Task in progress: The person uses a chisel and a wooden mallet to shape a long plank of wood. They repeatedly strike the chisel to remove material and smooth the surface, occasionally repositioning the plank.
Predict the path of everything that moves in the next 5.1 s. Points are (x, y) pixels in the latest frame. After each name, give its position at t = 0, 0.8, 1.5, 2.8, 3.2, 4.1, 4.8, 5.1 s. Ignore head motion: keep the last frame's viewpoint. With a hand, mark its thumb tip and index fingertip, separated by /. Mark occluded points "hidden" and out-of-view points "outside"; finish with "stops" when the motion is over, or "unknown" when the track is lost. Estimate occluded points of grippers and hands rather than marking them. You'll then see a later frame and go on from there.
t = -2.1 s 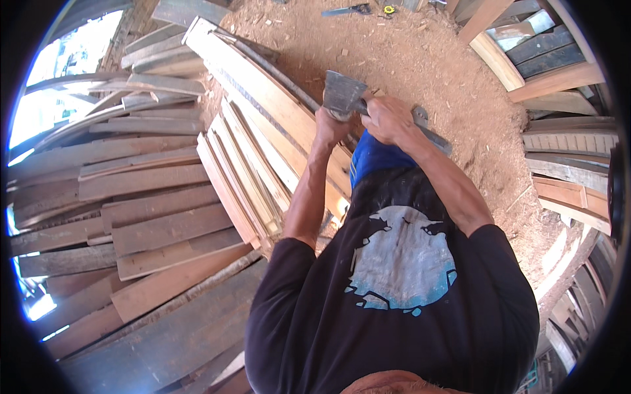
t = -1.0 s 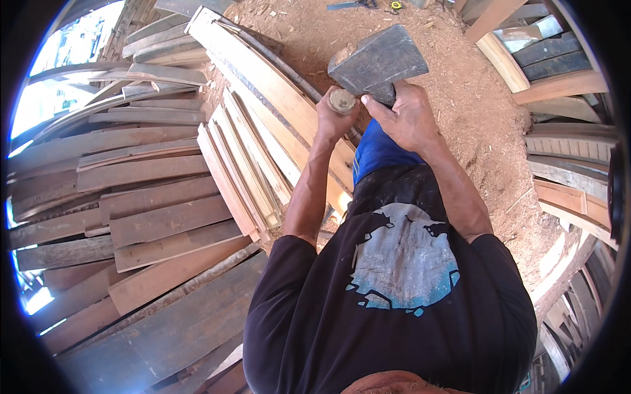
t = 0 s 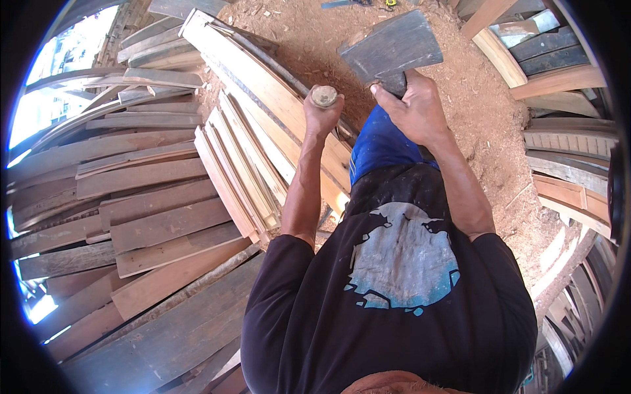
dark wedge-headed mallet: (391, 53) (369, 65) (394, 51) (395, 110) (402, 128) (428, 133) (425, 128) (423, 93)
wooden-handled chisel: (323, 98) (306, 99) (310, 88) (336, 113) (306, 149) (246, 169) (307, 181) (302, 166)
left hand: (343, 96)/(332, 94) (327, 91)/(316, 93) (332, 85)/(320, 85) (359, 116)/(346, 99) (346, 131)/(342, 121) (251, 135)/(244, 131) (344, 157)/(327, 127) (340, 160)/(340, 139)
right hand: (377, 87)/(383, 76) (369, 102)/(379, 89) (380, 85)/(385, 73) (366, 140)/(368, 116) (371, 154)/(373, 133) (393, 145)/(399, 141) (393, 139)/(398, 133) (396, 110)/(400, 106)

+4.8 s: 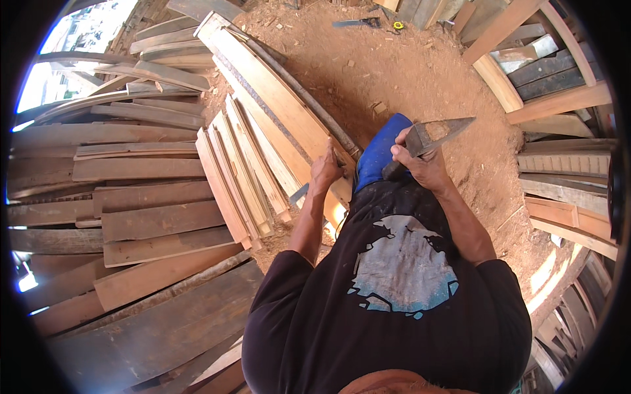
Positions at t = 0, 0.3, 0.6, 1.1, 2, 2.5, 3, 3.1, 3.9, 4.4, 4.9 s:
dark wedge-headed mallet: (426, 138) (426, 108) (464, 92) (459, 199) (446, 121) (462, 142) (485, 178) (493, 183) (465, 151) (458, 166) (500, 175)
wooden-handled chisel: (306, 189) (302, 173) (299, 171) (300, 178) (296, 176) (326, 186) (372, 284) (381, 292) (475, 187) (481, 183) hidden
left hand: (343, 168)/(329, 138) (339, 171)/(341, 150) (333, 174)/(338, 159) (336, 174)/(335, 166) (339, 169)/(335, 164) (342, 174)/(332, 169) (394, 242)/(377, 229) (399, 245)/(380, 231) (496, 194)/(511, 169) (425, 252)/(397, 247) (441, 278)/(410, 280)
right hand: (396, 147)/(401, 142) (400, 121)/(403, 118) (447, 98)/(448, 104) (450, 202)/(449, 202) (448, 138)/(452, 136) (461, 160)/(464, 149) (488, 197)/(489, 192) (495, 201)/(496, 197) (477, 169)/(469, 168) (467, 179)/(464, 177) (498, 183)/(500, 184)

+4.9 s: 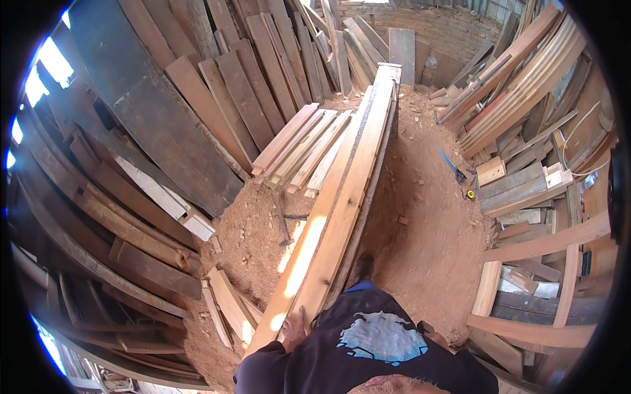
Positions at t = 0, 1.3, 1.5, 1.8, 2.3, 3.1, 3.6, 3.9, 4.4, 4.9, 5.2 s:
dark wedge-headed mallet: (424, 328) (417, 300) (416, 298) (413, 314) (428, 341) (388, 353) (374, 387) (371, 387) (367, 386) outside outside
long pale plank with knots: (347, 205) (350, 197) (346, 210) (326, 262) (322, 278) (323, 263) (321, 274) (315, 288) (317, 283) (320, 287) (314, 289)
left hand: (316, 332)/(299, 308) (339, 290)/(329, 262) (332, 279)/(311, 259) (308, 317)/(285, 304) (302, 339)/(282, 325) (298, 338)/(290, 326) (294, 339)/(284, 328) (291, 349)/(283, 340) stops
right hand: (418, 331)/(418, 334) (419, 312)/(417, 312) (415, 312)/(418, 308) (415, 330)/(418, 327) (429, 349)/(430, 347) (386, 367)/(390, 364) outside/(372, 392) outside/(372, 392) outside outside outside

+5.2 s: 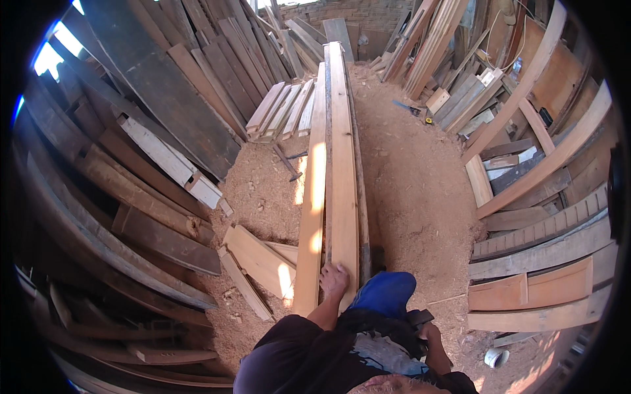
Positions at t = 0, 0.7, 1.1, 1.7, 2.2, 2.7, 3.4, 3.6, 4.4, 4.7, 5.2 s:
dark wedge-headed mallet: (419, 318) (429, 319) (429, 327) (423, 328) (411, 322) (422, 320) (423, 313) (425, 317) (420, 290) (431, 281) (423, 305)
wooden-handled chisel: hidden hidden hidden hidden hidden hidden hidden hidden (407, 320) (370, 261) (370, 260)
long pale plank with knots: (343, 177) (345, 203) (345, 203) (345, 203) (344, 201) (339, 197) (333, 214) (351, 246) stops
left hand: (341, 264)/(330, 264) (387, 296)/(383, 288) (379, 295)/(376, 294) (373, 303)/(371, 296) (345, 305)/(336, 288) (352, 303)/(351, 275) (352, 305)/(347, 279) (352, 304)/(347, 278) (400, 335)/(416, 327) (385, 274)/(378, 265) (385, 266)/(378, 261)
right hand: (416, 336)/(426, 330) (421, 335)/(431, 328) (422, 341)/(431, 335) (417, 342)/(424, 336) (412, 336)/(415, 330) (416, 336)/(425, 329) (421, 329)/(428, 323) (422, 334)/(429, 324) (416, 292)/(412, 290) (402, 294)/(406, 289) (394, 307)/(399, 305)

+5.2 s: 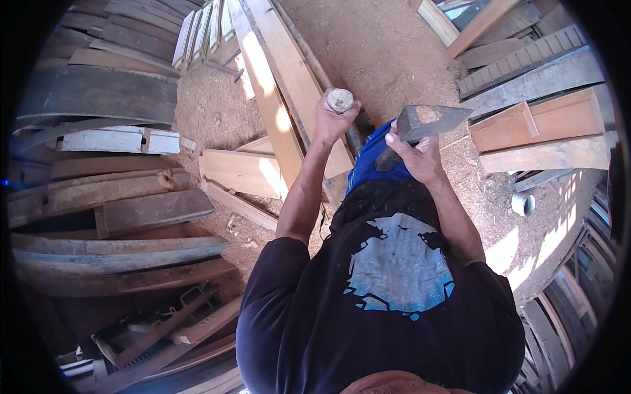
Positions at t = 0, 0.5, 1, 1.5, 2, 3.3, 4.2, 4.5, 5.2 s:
dark wedge-headed mallet: (424, 123) (421, 123) (426, 96) (378, 97) (440, 89) (421, 127) (401, 149) (354, 133) (420, 139)
wooden-handled chisel: (339, 101) (341, 107) (335, 119) (331, 114) (338, 118) (336, 121) (341, 153) (338, 154) (344, 111)
left hand: (359, 103)/(348, 99) (360, 110)/(350, 106) (354, 121)/(346, 114) (354, 115)/(348, 105) (358, 119)/(350, 115) (356, 122)/(346, 121) (363, 152)/(355, 143) (360, 154)/(354, 142) (365, 113)/(354, 110)
right hand: (389, 136)/(395, 133) (385, 141)/(390, 133) (375, 111)/(374, 99) (373, 122)/(373, 105) (388, 113)/(387, 97) (383, 146)/(387, 140) (391, 155)/(396, 145) (366, 158)/(367, 140) (385, 160)/(390, 143)

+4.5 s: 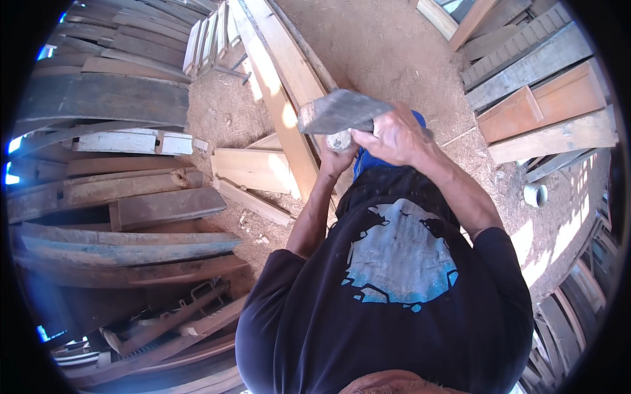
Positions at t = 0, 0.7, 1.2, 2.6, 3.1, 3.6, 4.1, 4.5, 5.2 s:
dark wedge-headed mallet: (347, 113) (412, 115) (427, 119) (365, 87) (428, 67) (388, 80) (356, 106) (380, 82) (359, 115)
wooden-handled chisel: (339, 140) (342, 99) (334, 92) (352, 109) (339, 95) (349, 105) (345, 124) (333, 104) (346, 134)
left hand: (360, 139)/(354, 128) (362, 100)/(352, 99) (353, 92)/(343, 90) (366, 109)/(362, 97) (357, 98)/(349, 94) (365, 109)/(359, 103) (361, 121)/(358, 110) (354, 105)/(349, 98) (364, 130)/(362, 122)
right hand: (360, 135)/(359, 119) (379, 138)/(383, 122) (390, 134)/(397, 133) (378, 107)/(387, 100) (400, 91)/(400, 82) (384, 101)/(388, 96) (372, 124)/(376, 112) (375, 112)/(379, 99) (379, 127)/(383, 122)

